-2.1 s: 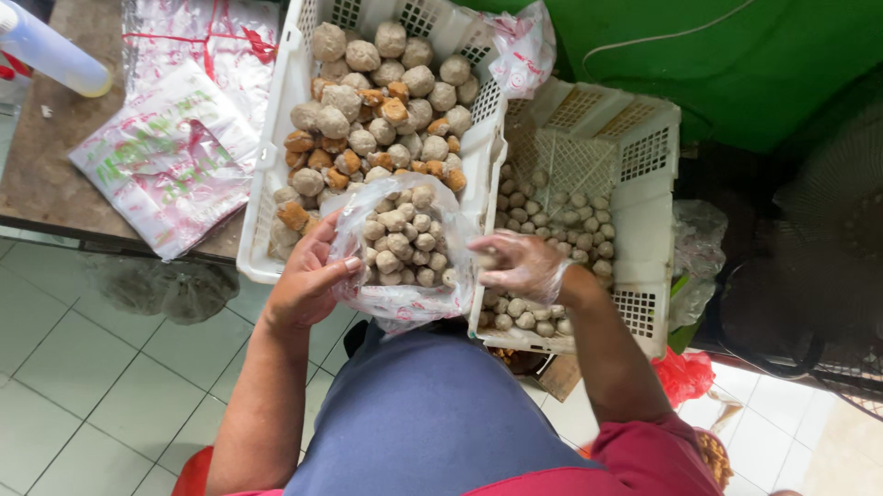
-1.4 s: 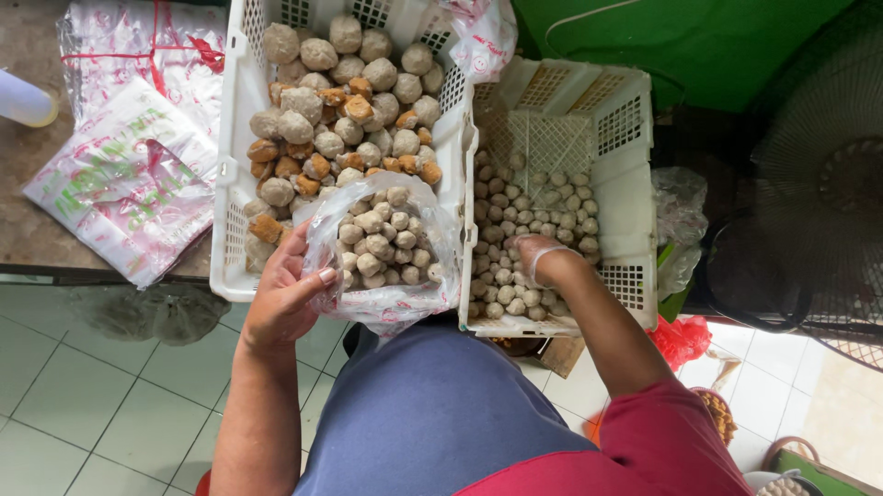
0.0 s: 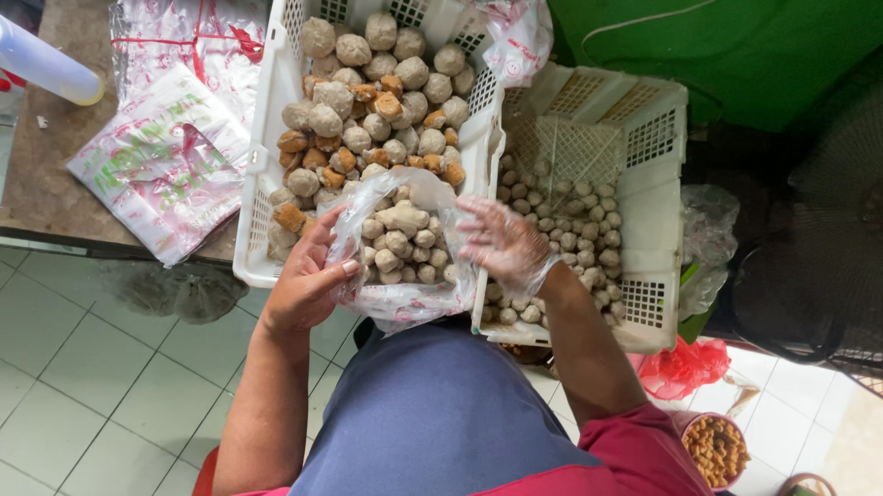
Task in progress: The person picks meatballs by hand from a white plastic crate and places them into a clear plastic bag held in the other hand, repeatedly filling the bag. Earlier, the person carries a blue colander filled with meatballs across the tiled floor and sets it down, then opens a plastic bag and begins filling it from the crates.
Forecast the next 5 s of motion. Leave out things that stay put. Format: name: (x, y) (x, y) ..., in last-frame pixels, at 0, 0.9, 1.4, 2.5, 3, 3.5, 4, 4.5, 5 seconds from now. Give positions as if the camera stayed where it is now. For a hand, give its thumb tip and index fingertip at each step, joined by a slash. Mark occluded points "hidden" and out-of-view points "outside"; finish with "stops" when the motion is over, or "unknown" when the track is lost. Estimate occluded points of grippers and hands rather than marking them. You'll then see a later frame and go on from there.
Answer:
right hand: (467, 253)/(462, 210) (477, 269)/(461, 239) (522, 276)/(518, 260) (493, 293)/(480, 259) (550, 265)/(542, 252) (451, 252)/(440, 221) (574, 259)/(569, 247) (497, 230)/(487, 202) (521, 261)/(520, 250)

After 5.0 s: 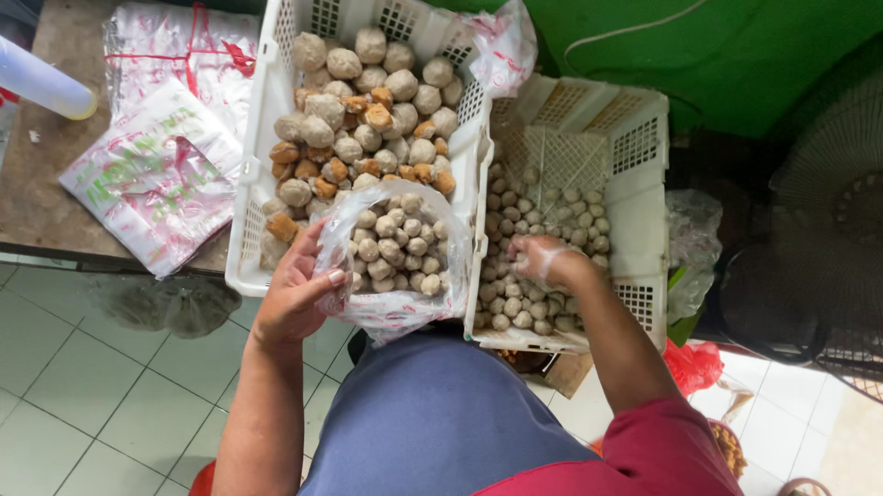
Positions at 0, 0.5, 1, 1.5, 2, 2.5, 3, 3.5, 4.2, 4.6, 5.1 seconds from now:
clear plastic bag of meatballs: (395, 255) (396, 256) (390, 255) (385, 260) (392, 255) (391, 243) stops
left hand: (338, 278)/(336, 218) (335, 283)/(335, 223) (332, 277)/(327, 222) (327, 279)/(321, 223) (335, 270)/(324, 216) (317, 440)/outside (359, 457)/outside (393, 303)/(345, 247) (357, 264)/(313, 216) (351, 257)/(323, 215) (356, 243)/(341, 202)
right hand: (513, 267)/(512, 257) (513, 189)/(510, 182) (541, 240)/(532, 228) (452, 243)/(438, 221) (541, 235)/(532, 223) (535, 288)/(533, 282) (529, 304)/(533, 298) (458, 241)/(450, 218) (500, 246)/(497, 242) (518, 185)/(518, 178) (498, 253)/(491, 243)

